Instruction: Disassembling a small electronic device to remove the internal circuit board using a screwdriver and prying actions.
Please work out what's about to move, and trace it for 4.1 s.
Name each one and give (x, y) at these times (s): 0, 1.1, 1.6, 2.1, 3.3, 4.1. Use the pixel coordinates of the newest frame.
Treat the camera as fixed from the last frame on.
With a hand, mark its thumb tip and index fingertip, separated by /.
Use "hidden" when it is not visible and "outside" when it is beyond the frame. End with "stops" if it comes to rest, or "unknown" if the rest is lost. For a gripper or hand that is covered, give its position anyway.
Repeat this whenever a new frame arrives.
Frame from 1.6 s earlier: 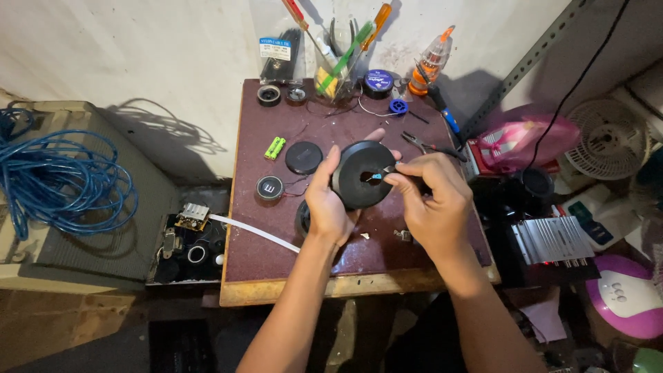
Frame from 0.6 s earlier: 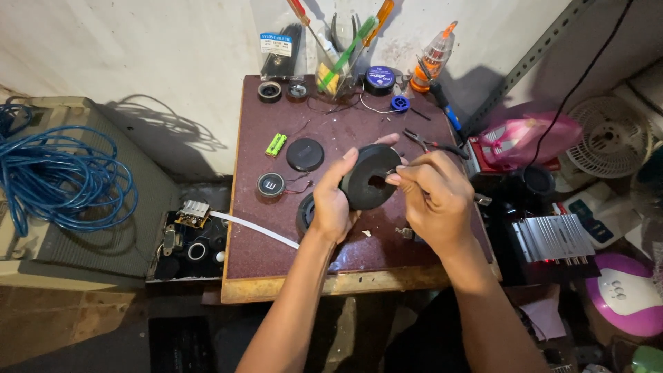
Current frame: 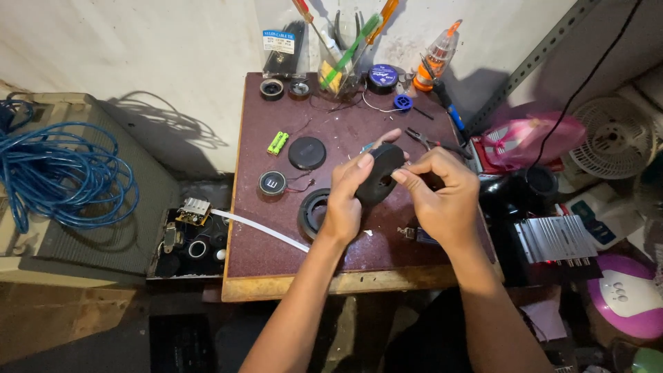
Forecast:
round black plastic casing: (379, 174) (365, 169) (362, 169) (373, 173) stops
thin metal cutter blade: (406, 167) (406, 168) (399, 175) (394, 175) stops
left hand: (372, 161)/(398, 134) (331, 142)/(383, 125) (326, 140)/(383, 125) (345, 150)/(392, 130) (341, 150)/(385, 126) (342, 151)/(387, 129)
right hand: (397, 167)/(407, 171) (412, 164)/(411, 166) (401, 173)/(400, 166) (402, 169)/(405, 169) (404, 168)/(398, 165) (399, 168)/(396, 169)

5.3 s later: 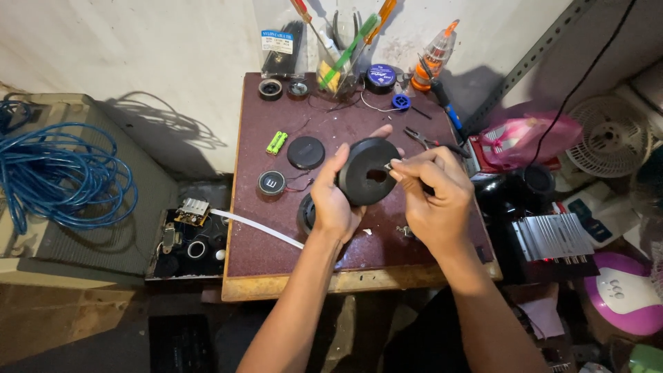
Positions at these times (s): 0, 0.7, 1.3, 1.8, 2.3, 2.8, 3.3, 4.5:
thin metal cutter blade: (392, 167) (392, 170) (391, 164) (389, 171) (390, 170) (391, 183) (390, 174) (384, 178)
left hand: (342, 148)/(383, 126) (345, 144)/(386, 128) (339, 146)/(379, 126) (343, 147)/(381, 128) (345, 146)/(384, 138) (352, 144)/(390, 145) (352, 135)/(388, 145) (352, 131)/(376, 147)
right hand: (395, 164)/(392, 166) (397, 161)/(390, 169) (394, 163)/(394, 164) (397, 162)/(387, 169) (401, 161)/(387, 168) (413, 166)/(395, 185) (410, 168)/(394, 175) (415, 171)/(389, 182)

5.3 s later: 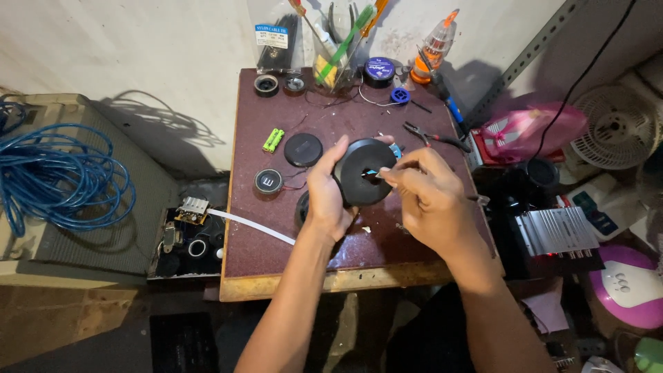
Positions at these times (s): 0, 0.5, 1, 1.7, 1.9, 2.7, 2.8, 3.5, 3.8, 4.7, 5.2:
round black plastic casing: (365, 172) (357, 166) (374, 159) (389, 133) (392, 134) (416, 134) (419, 136) (402, 148) stops
thin metal cutter blade: (381, 175) (408, 165) hidden hidden hidden (443, 196) (443, 195) (427, 209) (425, 211) (422, 214) (418, 218)
left hand: (347, 135)/(383, 137) (324, 135)/(374, 123) (325, 134)/(354, 109) (392, 156)/(395, 156) (387, 159)/(391, 154) (391, 192)/(390, 192) (398, 225)/(396, 223) (397, 162)/(373, 119) (389, 163)/(373, 122) (376, 164)/(372, 124) (390, 159)/(374, 116)
right hand: (398, 169)/(384, 178) (417, 157)/(407, 143) (401, 172)/(401, 166) (406, 166)/(407, 164) (402, 163)/(407, 161) (450, 148)/(441, 144) (457, 150)/(448, 145) (442, 156)/(426, 149) (437, 158)/(423, 148) (440, 157)/(431, 150) (438, 154)/(423, 149)

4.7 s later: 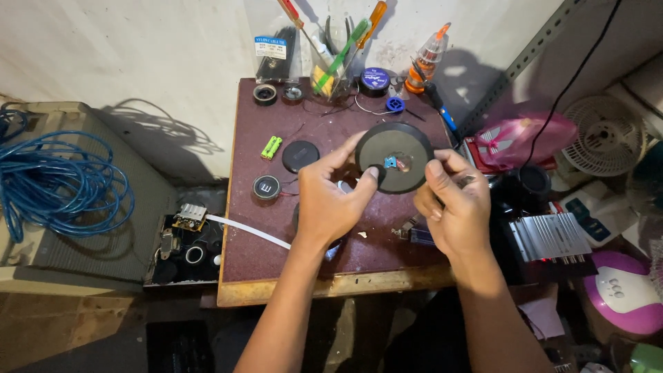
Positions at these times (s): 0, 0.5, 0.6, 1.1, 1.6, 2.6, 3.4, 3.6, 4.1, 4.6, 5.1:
round black plastic casing: (395, 157) (394, 154) (393, 155) (390, 155) (389, 154) (390, 159) (383, 168) (388, 166) (388, 167) (387, 162) (279, 151)
thin metal cutter blade: (416, 220) (412, 223) (409, 224) hidden hidden hidden (420, 152) (448, 186) hidden hidden hidden
left hand: (371, 170)/(367, 133) (385, 166)/(369, 125) (382, 166)/(368, 125) (375, 167)/(366, 127) (366, 172)/(364, 128) (379, 159)/(366, 124) (374, 168)/(370, 146) (371, 168)/(368, 145) (377, 167)/(372, 142) (379, 168)/(369, 133) (222, 142)/(283, 115)
right hand: (433, 164)/(424, 158) (431, 161)/(416, 156) (428, 161)/(414, 156) (424, 162)/(413, 155) (421, 162)/(410, 154) (427, 158)/(420, 147) (415, 163)/(412, 151) (421, 160)/(415, 146) (424, 164)/(418, 149) (422, 165)/(422, 150) (387, 200)/(375, 184)

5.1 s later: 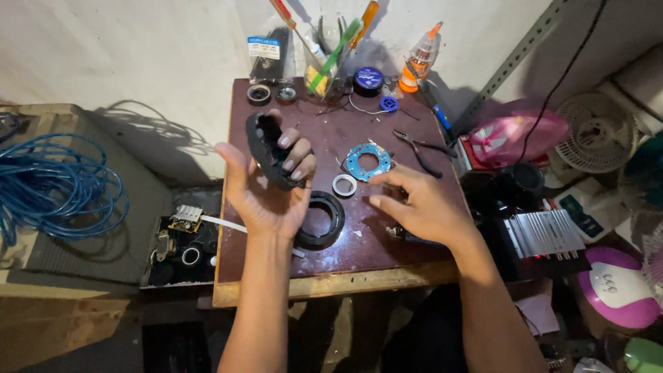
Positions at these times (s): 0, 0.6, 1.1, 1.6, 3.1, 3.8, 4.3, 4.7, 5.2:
round black plastic casing: (271, 151) (222, 158) (224, 156) (235, 157) (310, 164) (331, 182) (337, 180) (342, 186) (355, 195)
blue and yellow ring circuit board: (368, 163) (368, 163) (357, 163) (358, 152) (371, 148) (391, 145) (393, 126) (406, 120) (401, 124)
left hand: (214, 143)/(275, 116) (169, 157)/(219, 114) (173, 153)/(228, 110) (184, 152)/(241, 111) (275, 142)/(329, 118) (323, 174)/(363, 145) (335, 171)/(367, 141) (338, 195)/(372, 138) (358, 205)/(387, 146)
right hand: (381, 199)/(369, 184) (337, 224)/(336, 190) (370, 193)/(372, 141) (367, 178)/(377, 114) (371, 186)/(425, 104) (437, 139)/(393, 138) (405, 146)/(402, 138) (415, 138)/(419, 130) (415, 143)/(410, 133)

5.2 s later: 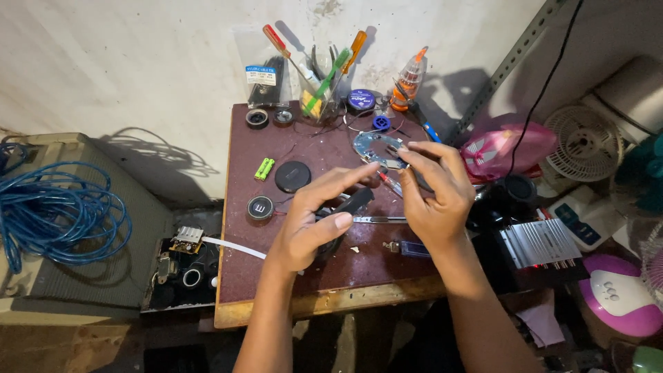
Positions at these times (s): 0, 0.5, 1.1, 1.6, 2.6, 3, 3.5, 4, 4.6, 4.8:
round black plastic casing: (347, 212) (348, 214) (341, 206) (343, 191) (334, 186) (323, 184) (304, 182) (340, 177) (236, 181) (159, 198)
blue and yellow ring circuit board: (381, 149) (382, 151) (379, 153) (371, 156) (346, 164) (362, 162) (367, 160) (370, 163) (370, 157) (359, 167)
left hand: (350, 222)/(376, 165) (354, 223)/(380, 170) (337, 203)/(368, 171) (347, 173)/(349, 157) (333, 161)/(337, 141) (335, 162)/(328, 140) (262, 166)/(307, 143) (363, 192)/(320, 135) (194, 197)/(207, 144) (101, 227)/(132, 159)
right hand: (404, 160)/(399, 152) (408, 160)/(399, 152) (399, 160)/(397, 154) (392, 166)/(390, 155) (367, 180)/(368, 172) (379, 168)/(383, 168) (382, 167)/(385, 170) (387, 168)/(391, 173) (387, 163)/(389, 165) (376, 172)/(380, 169)

